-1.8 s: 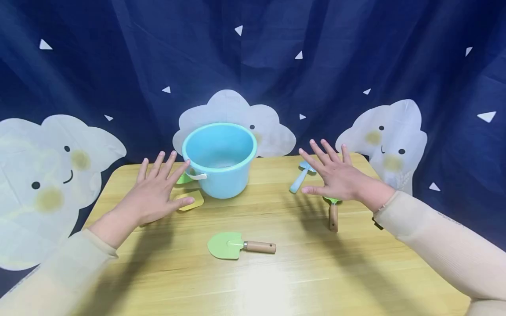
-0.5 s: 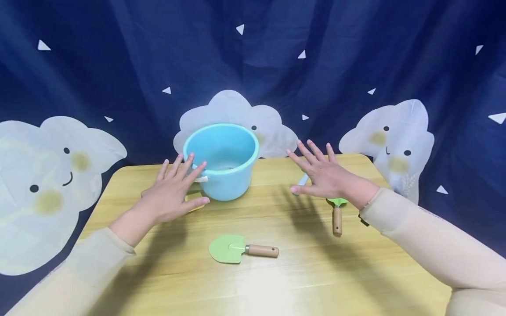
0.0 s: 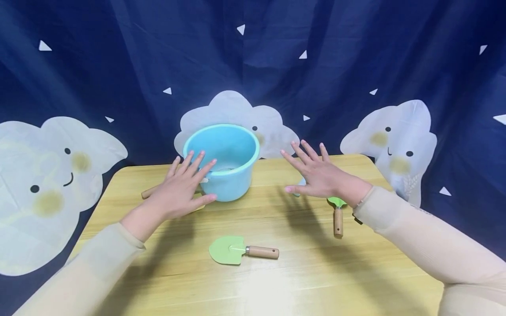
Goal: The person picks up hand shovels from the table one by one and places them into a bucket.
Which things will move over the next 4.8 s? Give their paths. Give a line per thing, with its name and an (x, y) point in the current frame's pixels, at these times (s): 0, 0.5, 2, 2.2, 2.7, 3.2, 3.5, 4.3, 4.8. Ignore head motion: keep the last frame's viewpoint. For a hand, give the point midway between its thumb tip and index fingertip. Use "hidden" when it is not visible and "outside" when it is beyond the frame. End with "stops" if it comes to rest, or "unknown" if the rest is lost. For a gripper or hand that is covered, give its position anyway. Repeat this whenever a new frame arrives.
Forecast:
light blue plastic bucket: (223, 163) (223, 163) (223, 163) (223, 163) (223, 163) (222, 162) (222, 162) (227, 164) (234, 167)
left hand: (213, 178) (218, 177) (221, 174) (221, 176) (216, 181) (212, 180) (211, 179) (218, 182) (225, 185)

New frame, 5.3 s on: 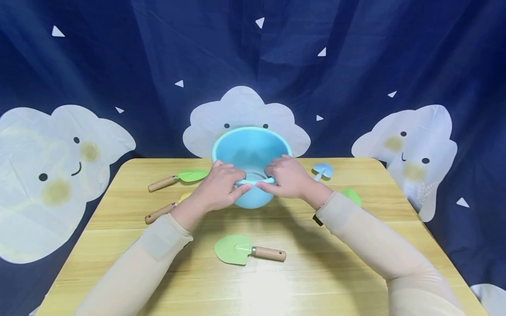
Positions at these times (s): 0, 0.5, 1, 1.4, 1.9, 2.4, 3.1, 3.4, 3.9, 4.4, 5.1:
light blue plastic bucket: (252, 169) (255, 171) (258, 175) (260, 177) (261, 180) stops
left hand: (243, 188) (245, 191) (249, 196) (250, 200) (251, 204) (252, 208) (251, 208) (252, 208) (253, 206) (256, 200) (252, 193)
right hand: (266, 184) (269, 188) (272, 193) (275, 197) (276, 201) stops

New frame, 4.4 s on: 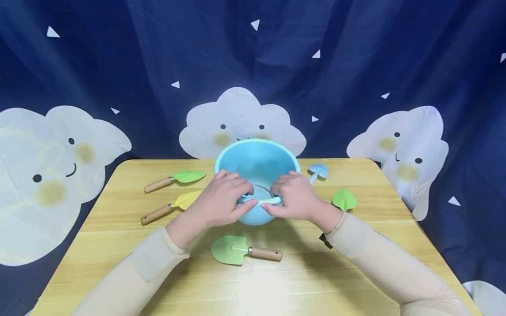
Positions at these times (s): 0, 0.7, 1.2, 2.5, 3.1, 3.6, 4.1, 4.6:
left hand: (252, 200) (248, 192) (241, 186) (206, 179) (188, 183) (179, 190) (173, 194) (170, 197)

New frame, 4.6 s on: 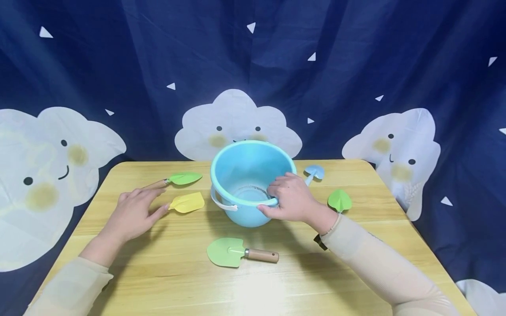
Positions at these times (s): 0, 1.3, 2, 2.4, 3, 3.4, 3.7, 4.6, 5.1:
left hand: (165, 199) (163, 211) (163, 214) (161, 215) (159, 215) stops

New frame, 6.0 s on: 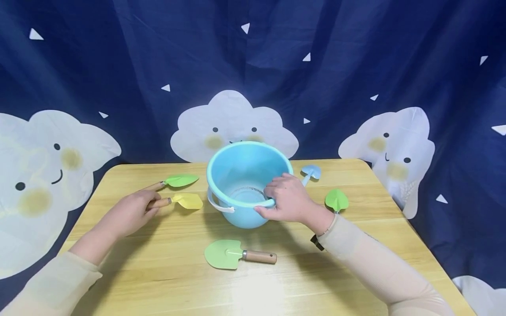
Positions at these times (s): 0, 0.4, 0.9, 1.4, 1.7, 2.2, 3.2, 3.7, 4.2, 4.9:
yellow shovel with wooden handle: (172, 200) (174, 196) (177, 193) (179, 191) (180, 190) (181, 189) (181, 188) (181, 180) (179, 175) (177, 165)
left hand: (159, 207) (160, 199) (164, 195) (168, 193) (168, 191) (169, 190) (170, 189) (169, 182) (164, 176) (160, 167)

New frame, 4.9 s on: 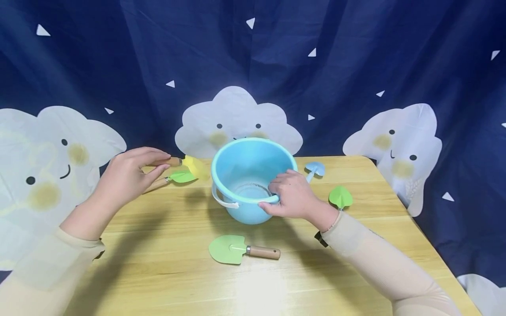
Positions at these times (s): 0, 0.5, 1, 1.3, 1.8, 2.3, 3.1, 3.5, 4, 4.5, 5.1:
yellow shovel with wooden handle: (182, 162) (179, 155) (177, 150) (178, 145) (183, 140) (191, 140) (206, 150) (214, 156) (225, 163) (235, 168) (239, 170)
left hand: (165, 163) (162, 156) (159, 151) (158, 148) (163, 142) (171, 143) (188, 153) (197, 158) (211, 165) (221, 170) (230, 172)

